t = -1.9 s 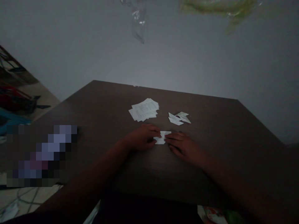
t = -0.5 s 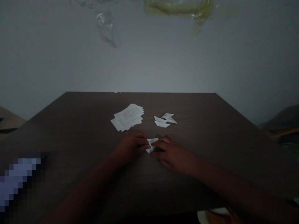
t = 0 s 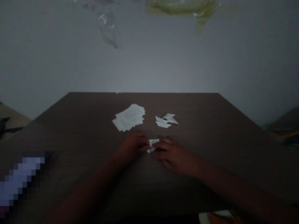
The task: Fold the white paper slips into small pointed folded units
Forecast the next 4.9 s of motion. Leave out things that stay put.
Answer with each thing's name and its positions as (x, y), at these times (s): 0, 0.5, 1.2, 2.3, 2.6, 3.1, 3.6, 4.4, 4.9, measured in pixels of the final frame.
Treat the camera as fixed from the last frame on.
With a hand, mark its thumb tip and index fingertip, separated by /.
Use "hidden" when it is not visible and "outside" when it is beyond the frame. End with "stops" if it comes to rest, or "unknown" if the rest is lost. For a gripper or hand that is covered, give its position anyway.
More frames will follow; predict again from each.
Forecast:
white paper slip: (152, 145) (150, 145) (151, 146) (151, 145) (149, 145) (150, 145) (152, 156) (152, 157) (154, 155)
left hand: (148, 146)/(149, 148) (145, 149)/(147, 148) (145, 149)/(149, 150) (145, 148)/(147, 147) (137, 142)/(139, 142) (141, 147)/(148, 150) (144, 154)/(153, 157) (143, 162)/(154, 155) (146, 157)/(154, 160)
right hand: (160, 159)/(150, 157) (159, 160)/(149, 157) (158, 158)/(148, 153) (160, 158)/(149, 157) (160, 158)/(149, 157) (161, 156)/(153, 157) (162, 153)/(153, 155) (156, 161)/(154, 158) (155, 163)/(155, 158)

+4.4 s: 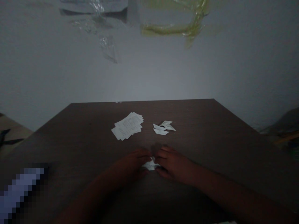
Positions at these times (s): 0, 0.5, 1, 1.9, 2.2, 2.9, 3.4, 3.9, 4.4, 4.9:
white paper slip: (151, 165) (153, 163) (151, 160) (153, 162) (149, 159) (149, 159) (147, 160) (149, 159) (150, 157) (151, 156)
left hand: (143, 170)/(153, 163) (145, 166)/(153, 168) (143, 165)/(153, 169) (146, 162)/(152, 164) (144, 154)/(145, 158) (145, 157)/(147, 158) (140, 163)/(147, 156) (141, 163)/(149, 155) (143, 161)/(150, 152) (143, 164)/(150, 161)
right hand: (156, 170)/(154, 166) (154, 171)/(154, 166) (156, 166)/(153, 167) (154, 161)/(155, 164) (156, 169)/(153, 168) (154, 169)/(149, 162) (154, 169)/(149, 163) (156, 162)/(153, 154) (155, 163)/(149, 152) (159, 155)/(155, 147)

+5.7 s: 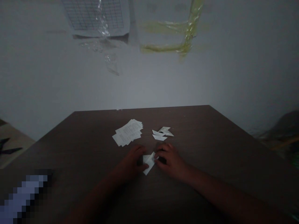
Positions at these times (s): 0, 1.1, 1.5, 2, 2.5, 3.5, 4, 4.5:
white paper slip: (149, 162) (147, 178) (151, 171) (151, 171) (150, 165) (148, 158) stops
right hand: (155, 162)/(153, 159) (151, 182)/(147, 179) (155, 180)/(148, 174) (154, 178)/(147, 171) (155, 172)/(151, 172) (151, 183)/(144, 164) (150, 188)/(144, 167) (149, 187)/(144, 167)

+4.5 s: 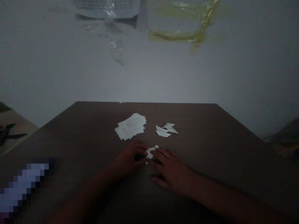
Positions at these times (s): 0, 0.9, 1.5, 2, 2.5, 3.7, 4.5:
left hand: (146, 160)/(148, 157) (145, 162)/(147, 158) (144, 158)/(149, 153) (145, 158)/(150, 153) stops
right hand: (150, 182)/(145, 162) (159, 161)/(157, 147) (157, 164)/(154, 150) (156, 163)/(154, 148) (155, 163)/(153, 148) (155, 168)/(149, 159) (158, 156)/(155, 150)

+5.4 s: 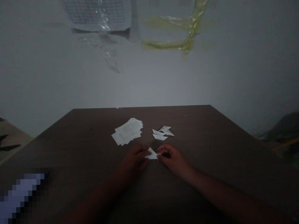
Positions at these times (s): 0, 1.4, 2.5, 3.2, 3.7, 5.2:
left hand: (144, 161)/(151, 156) (143, 162)/(147, 160) (143, 159)/(148, 159) (143, 159)/(147, 159) (143, 156)/(146, 157) (144, 153)/(143, 155)
right hand: (155, 156)/(157, 152) (158, 160)/(154, 159) (160, 156)/(158, 157) (159, 157)/(157, 158) (159, 158)/(160, 158) (156, 149)/(158, 153)

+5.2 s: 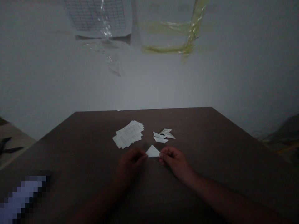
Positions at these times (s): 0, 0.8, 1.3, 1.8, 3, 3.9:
white paper slip: (153, 152) (154, 159) (155, 163) (155, 170) (153, 164) (152, 166)
left hand: (145, 156)/(144, 158) (143, 163)/(148, 165) (141, 169)/(148, 173) (152, 185)/(156, 174) (151, 171)/(149, 166) (151, 169)/(153, 160)
right hand: (157, 152)/(159, 156) (161, 160)/(159, 164) (165, 163)/(163, 170) (162, 161)/(157, 164) (154, 167)/(155, 162) (154, 161)/(155, 162)

